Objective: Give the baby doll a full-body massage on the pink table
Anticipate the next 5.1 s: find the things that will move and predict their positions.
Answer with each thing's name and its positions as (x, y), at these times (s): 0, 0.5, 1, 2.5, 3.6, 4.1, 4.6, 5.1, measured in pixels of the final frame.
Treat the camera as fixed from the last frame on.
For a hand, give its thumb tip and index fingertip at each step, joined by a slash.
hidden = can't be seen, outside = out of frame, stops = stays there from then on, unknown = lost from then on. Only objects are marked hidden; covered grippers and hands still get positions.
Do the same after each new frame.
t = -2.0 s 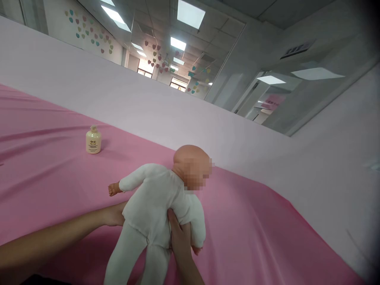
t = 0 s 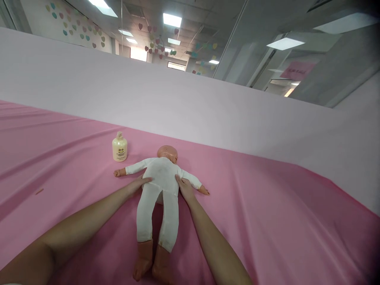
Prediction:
right hand: (175, 175)/(181, 185) (177, 175)/(184, 184) (177, 175)/(179, 179) stops

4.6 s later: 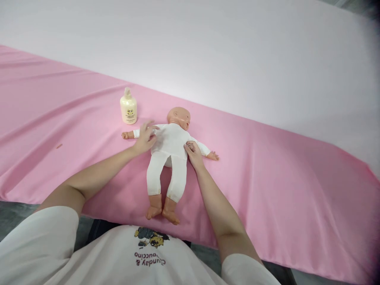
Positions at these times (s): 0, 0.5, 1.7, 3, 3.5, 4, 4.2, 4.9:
left hand: (155, 135)/(158, 129) (138, 89)/(138, 86) (131, 74)/(136, 76) (161, 125)/(161, 123) (162, 126)/(165, 125) (164, 130)/(167, 126) stops

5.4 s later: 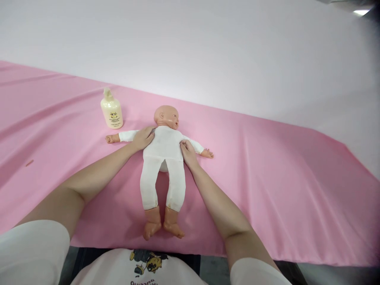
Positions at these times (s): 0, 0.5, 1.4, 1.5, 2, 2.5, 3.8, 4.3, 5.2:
left hand: (153, 133)/(157, 128) (153, 133)/(157, 128) (154, 132)/(158, 127) (152, 125)/(157, 121) (118, 92)/(108, 75) (175, 107)/(180, 97) (156, 112)/(157, 108) (163, 117)/(161, 108) (162, 116)/(163, 109)
right hand: (181, 143)/(180, 146) (181, 143)/(180, 146) (180, 144)/(180, 146) (180, 144)/(180, 146) (182, 142)/(182, 145) (175, 106)/(176, 94) (163, 119)/(167, 110) (169, 116)/(172, 111) (168, 116)/(169, 110)

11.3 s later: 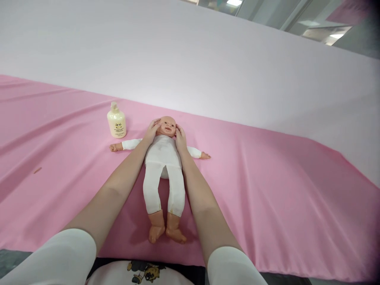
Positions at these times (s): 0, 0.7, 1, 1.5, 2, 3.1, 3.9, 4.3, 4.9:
left hand: (160, 124)/(160, 120) (161, 126)/(160, 120) (160, 128)/(161, 120) (159, 124)/(159, 121) (165, 129)/(161, 119) (159, 130)/(160, 120) stops
right hand: (176, 127)/(175, 124) (173, 127)/(175, 124) (174, 128)/(174, 124) (175, 127)/(175, 124) (173, 128)/(175, 124) (175, 130)/(175, 124) (167, 134)/(175, 122) (172, 132)/(175, 123) (169, 130)/(175, 122)

